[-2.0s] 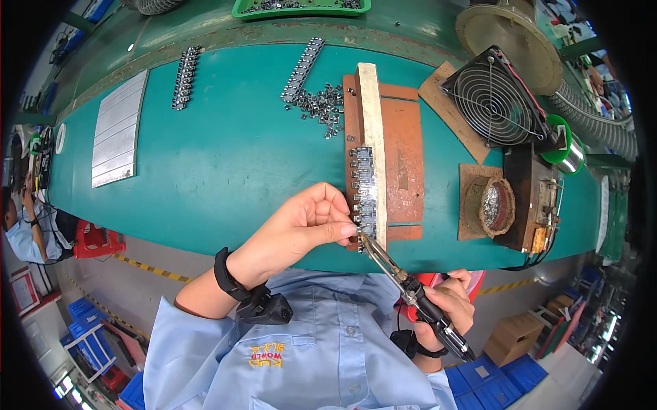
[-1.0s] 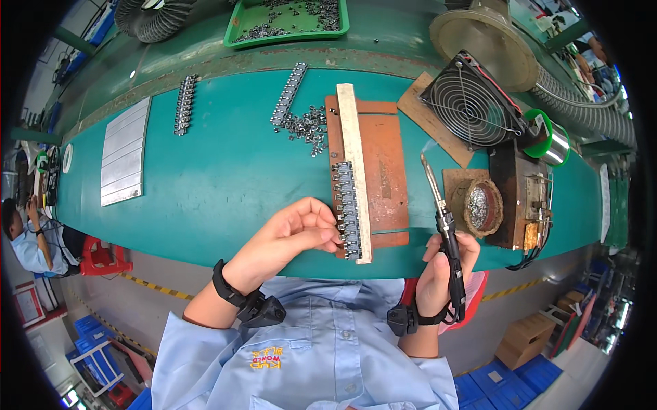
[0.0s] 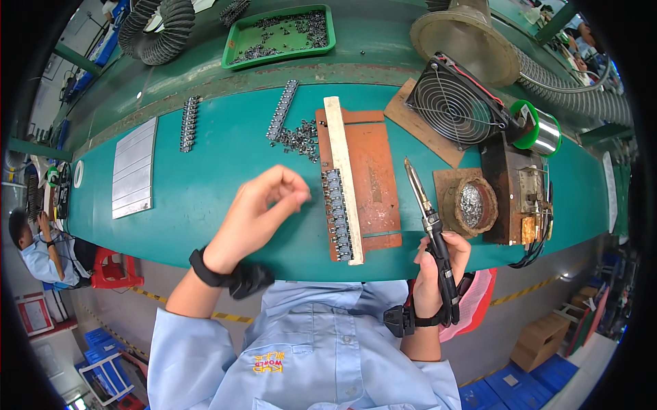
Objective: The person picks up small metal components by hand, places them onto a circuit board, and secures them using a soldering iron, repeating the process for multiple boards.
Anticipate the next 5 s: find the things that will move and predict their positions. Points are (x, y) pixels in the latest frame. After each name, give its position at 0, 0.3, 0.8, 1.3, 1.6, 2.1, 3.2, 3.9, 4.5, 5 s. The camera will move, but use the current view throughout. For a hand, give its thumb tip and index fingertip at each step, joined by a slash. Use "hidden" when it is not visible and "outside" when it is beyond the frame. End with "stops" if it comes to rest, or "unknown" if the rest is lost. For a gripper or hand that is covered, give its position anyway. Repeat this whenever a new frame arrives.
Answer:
black-handled soldering iron: (433, 228) (432, 226) (431, 226) (431, 225) (439, 239) (403, 301) (397, 300) (436, 238) (428, 222) (425, 220)
small metal component: (309, 199) (329, 253) (335, 252) (337, 251) (337, 251) (339, 251) hidden (338, 251) hidden hidden
left hand: (304, 197)/(301, 191) (321, 246)/(317, 238) (330, 247)/(322, 239) stops
right hand: (424, 256)/(446, 234) (423, 255)/(445, 233) (419, 258)/(442, 236) (423, 257)/(445, 233) (432, 275)/(450, 248) (399, 333)/(416, 302) (395, 333)/(410, 300) (426, 271)/(447, 238) (421, 252)/(439, 224) (419, 251)/(436, 223)

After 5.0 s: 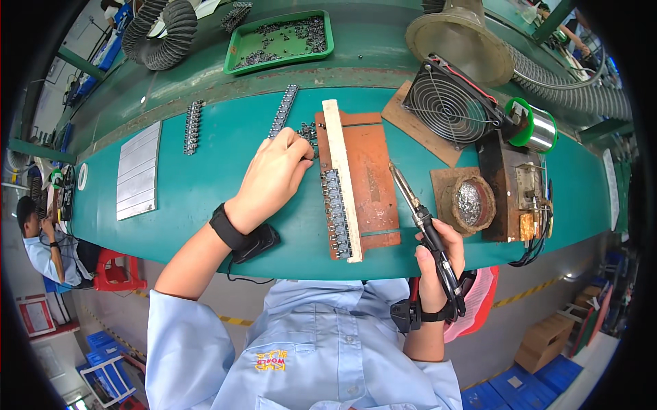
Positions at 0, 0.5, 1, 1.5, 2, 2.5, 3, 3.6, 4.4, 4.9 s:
black-handled soldering iron: (422, 218) (425, 219) (425, 219) (425, 221) (426, 221) (370, 223) stops
small metal component: hidden (310, 252) (329, 255) (337, 256) stops
left hand: (302, 164)/(307, 154) (302, 256)/(304, 250) (322, 260)/(322, 248) (329, 257)/(326, 235) (330, 257)/(329, 233) (331, 258)/(330, 235) (332, 259)/(330, 236) (332, 255)/(330, 264) stops
right hand: (417, 249)/(434, 221) (420, 249)/(436, 222) (417, 251)/(435, 223) (417, 252)/(435, 224) (420, 252)/(438, 221) (352, 256)/(362, 247) stops

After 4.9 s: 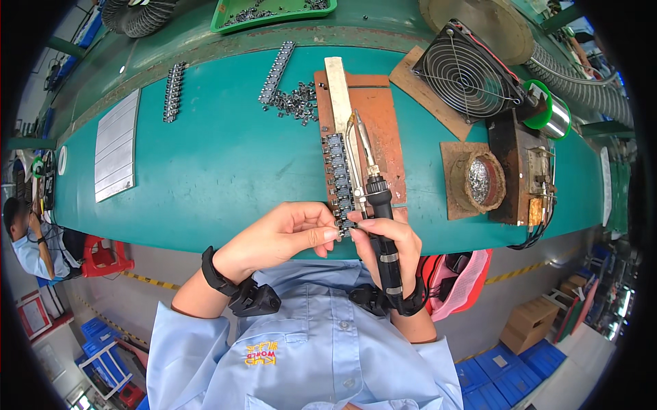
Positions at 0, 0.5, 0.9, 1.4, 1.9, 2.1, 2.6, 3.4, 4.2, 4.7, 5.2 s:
black-handled soldering iron: (379, 193) (417, 282) (399, 286) (402, 288) (428, 288) (478, 260) (419, 279) (407, 190) (414, 192) stops
long circuit board strip: (338, 183) (338, 183) (338, 183) (338, 183) (338, 183) (338, 183) (338, 183) (352, 179) (351, 158) (348, 168) (171, 97)
left hand: (335, 231)/(334, 239) (335, 232)/(333, 239) (337, 234)/(336, 241) (337, 232)/(336, 241) (338, 233)/(335, 242) (337, 233)/(336, 242) (329, 233)/(333, 239) (353, 240)/(346, 208) (362, 204)/(334, 138) (346, 218)/(343, 163) (183, 125)/(176, 105)
right hand: (352, 232)/(371, 220) (412, 318)/(434, 277) (397, 316)/(411, 288) (400, 317)/(414, 289) (414, 310)/(437, 278) (460, 267)/(484, 252) (412, 314)/(440, 275) (372, 228)/(391, 219) (383, 227)/(400, 220) (384, 225)/(400, 218) (390, 222)/(404, 214)

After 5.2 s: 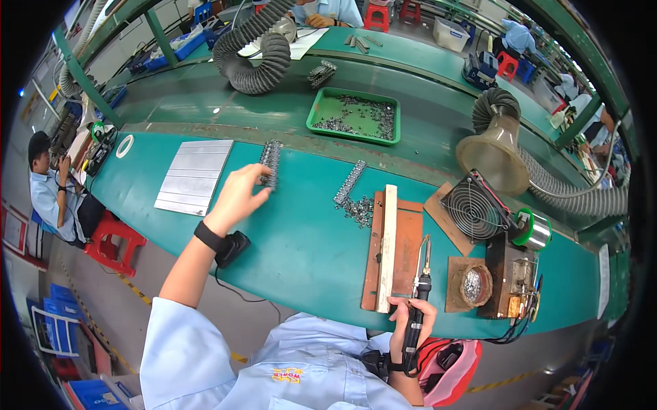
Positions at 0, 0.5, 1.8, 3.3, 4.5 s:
long circuit board strip: (350, 181) (350, 183) (377, 268) stops
left hand: (274, 193)/(274, 176) (350, 180)/(343, 174) (377, 267)/(369, 259) (387, 281)/(378, 272) (376, 201)/(373, 195)

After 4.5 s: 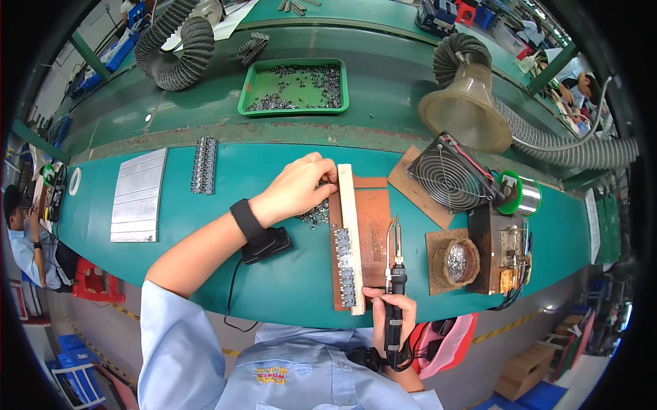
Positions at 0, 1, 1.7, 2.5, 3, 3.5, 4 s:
black-handled soldering iron: (398, 276) (413, 269) (413, 272) (384, 286) (381, 285) (385, 288) (382, 291)
left hand: (329, 183)/(324, 176) (326, 235)/(332, 234) (328, 236)/(330, 225) (331, 234)/(328, 221) (331, 234)/(326, 223) stops
right hand: (376, 300)/(385, 295) (389, 298)/(404, 293) (389, 303)/(407, 293) (377, 315)/(392, 285) (377, 314)/(390, 285) (378, 317)/(392, 287) (376, 320)/(393, 290)

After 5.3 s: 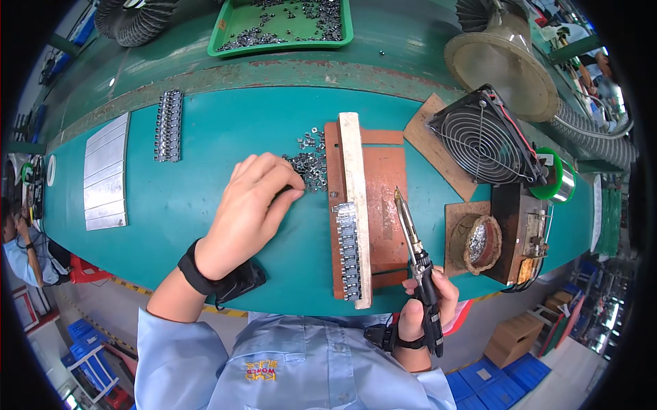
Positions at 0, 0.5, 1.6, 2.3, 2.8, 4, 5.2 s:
small metal component: hidden (309, 201) (330, 221) (330, 221) hidden (299, 210) (317, 222)
left hand: (294, 194)/(295, 187) (302, 205)/(305, 197) (327, 222)/(328, 195) (326, 222)/(324, 196) unknown

